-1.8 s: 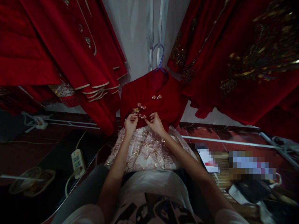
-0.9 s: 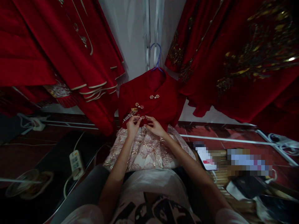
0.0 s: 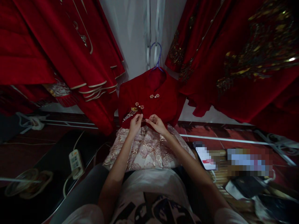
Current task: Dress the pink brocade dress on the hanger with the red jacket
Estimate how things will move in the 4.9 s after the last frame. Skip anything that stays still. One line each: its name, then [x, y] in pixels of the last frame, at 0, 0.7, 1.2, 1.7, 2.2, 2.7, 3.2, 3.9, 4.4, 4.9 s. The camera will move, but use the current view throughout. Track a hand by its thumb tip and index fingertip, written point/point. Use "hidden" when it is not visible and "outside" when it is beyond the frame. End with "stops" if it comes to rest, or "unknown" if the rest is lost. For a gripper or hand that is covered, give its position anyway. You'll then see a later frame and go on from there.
red jacket with flower clasps: [151, 100] [151, 101] [151, 101] [157, 103] [157, 106] [156, 83] [157, 86] [128, 108] stops
pink brocade dress: [148, 149] [148, 149] [148, 149] [148, 149] [148, 149] [148, 149] [148, 149] [150, 133] [150, 138] [151, 136]
left hand: [143, 116]/[144, 117] [139, 105]/[140, 104] [143, 101]/[146, 103] [157, 98]/[156, 96] [152, 93]/[153, 87] [122, 82]/[123, 75] [122, 84]/[124, 85] [132, 80]/[131, 81] [133, 100]/[131, 103] [156, 103]/[156, 104]
right hand: [147, 120]/[150, 120] [147, 125]/[150, 123] [148, 126]/[151, 124] [151, 128]/[153, 126] [159, 91]/[157, 91] [172, 85]/[180, 85] [179, 80]/[181, 85] [185, 84]/[183, 84] [179, 106]/[180, 107] [190, 84]/[189, 84]

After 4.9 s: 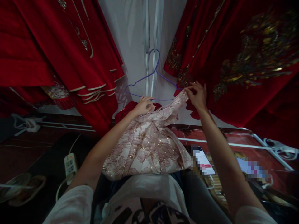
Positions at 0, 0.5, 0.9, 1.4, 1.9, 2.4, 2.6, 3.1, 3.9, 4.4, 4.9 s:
red jacket with flower clasps: [127, 111] [127, 111] [127, 111] [127, 111] [127, 111] [127, 111] [120, 122] [123, 102] [130, 97] [129, 98] [153, 91]
pink brocade dress: [149, 139] [148, 139] [148, 138] [149, 139] [148, 137] [149, 136] [149, 136] [150, 135] [146, 154] stops
left hand: [154, 106]/[154, 107] [153, 106]/[152, 108] [153, 107]/[153, 108] [145, 96]/[146, 98] [121, 94]/[123, 97] [125, 93]/[126, 93] [127, 114]/[126, 110] [133, 78]/[131, 80] [136, 80]/[135, 83] [134, 81]/[134, 83] [135, 85]/[135, 84]
right hand: [187, 89]/[186, 89] [195, 94]/[194, 94] [194, 92]/[194, 92] [182, 83]/[181, 83] [182, 83]/[181, 84] [183, 83]/[181, 84] [182, 83]/[181, 84] [183, 83]/[181, 84] [154, 98]/[157, 100] [152, 100]/[155, 102] [178, 82]/[177, 76]

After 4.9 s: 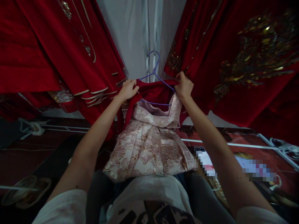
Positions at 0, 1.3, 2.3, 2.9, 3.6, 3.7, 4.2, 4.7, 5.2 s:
red jacket with flower clasps: [155, 93] [156, 113] [153, 112] stops
left hand: [137, 87]/[137, 86] [149, 95]/[149, 99] [149, 105]/[149, 102] [151, 104]/[150, 102] [152, 105]/[152, 102] stops
right hand: [179, 83]/[178, 78] [151, 95]/[154, 94] [153, 102]/[154, 100] stops

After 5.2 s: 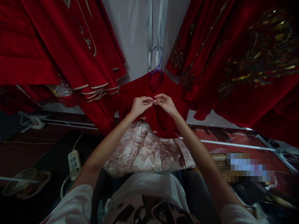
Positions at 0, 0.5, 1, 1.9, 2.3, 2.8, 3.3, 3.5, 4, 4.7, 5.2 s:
red jacket with flower clasps: [154, 109] [154, 109] [153, 107] [153, 104] stops
left hand: [153, 103]/[154, 100] [153, 102]/[155, 101] [150, 102]/[151, 101] [140, 111]/[137, 107] [137, 107]/[137, 107] [138, 109]/[138, 106] [138, 110]/[138, 107] [135, 116]/[136, 114] [134, 121]/[134, 113] [135, 121]/[139, 121] [140, 124]/[138, 123]
right hand: [154, 102]/[156, 98] [153, 102]/[155, 99] [152, 108]/[159, 100] [148, 119]/[153, 112] [140, 108]/[139, 106] [142, 107]/[140, 106] [142, 108]/[141, 107] [146, 111]/[144, 110] [149, 124]/[150, 120] [151, 120]/[152, 119] [144, 125]/[146, 120]

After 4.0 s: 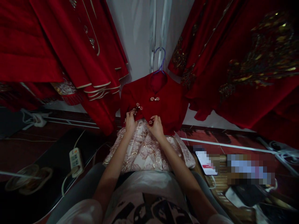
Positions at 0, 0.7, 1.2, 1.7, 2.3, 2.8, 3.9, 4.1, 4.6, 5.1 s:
left hand: [135, 120]/[135, 112] [136, 120]/[140, 120] [141, 123]/[140, 122] [138, 117]/[138, 118] [141, 121]/[140, 119] [138, 123]/[137, 118] [139, 116]/[139, 115] [137, 109]/[139, 109] [139, 107]/[140, 107] [140, 107]/[140, 107]
right hand: [150, 124]/[151, 119] [152, 119]/[154, 118] [145, 124]/[147, 119] [142, 119]/[142, 116] [143, 119]/[142, 117] [147, 118]/[147, 116] [145, 123]/[144, 121] [148, 127]/[146, 125] stops

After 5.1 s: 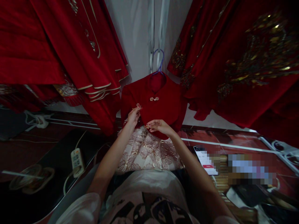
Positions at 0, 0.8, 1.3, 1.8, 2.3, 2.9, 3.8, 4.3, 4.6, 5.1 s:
red jacket with flower clasps: [154, 104] [158, 105] [156, 106] [157, 86] [157, 93] [129, 108] stops
pink brocade dress: [149, 151] [149, 151] [149, 151] [149, 151] [149, 151] [151, 137] stops
left hand: [140, 108]/[140, 107] [157, 102]/[157, 100] [153, 97]/[155, 95] [129, 86]/[128, 77] [129, 89]/[129, 91] [136, 85]/[135, 85] [158, 103]/[158, 104] [157, 104]/[157, 106] [159, 105]/[158, 106] [149, 94]/[150, 96]
right hand: [148, 127]/[148, 125] [170, 131]/[166, 130] [161, 108]/[162, 107] [168, 90]/[179, 89] [182, 84]/[185, 93] [184, 88]/[183, 90] [186, 92]/[187, 92] [201, 95]/[200, 96] [201, 90]/[199, 90] [186, 83]/[184, 84]

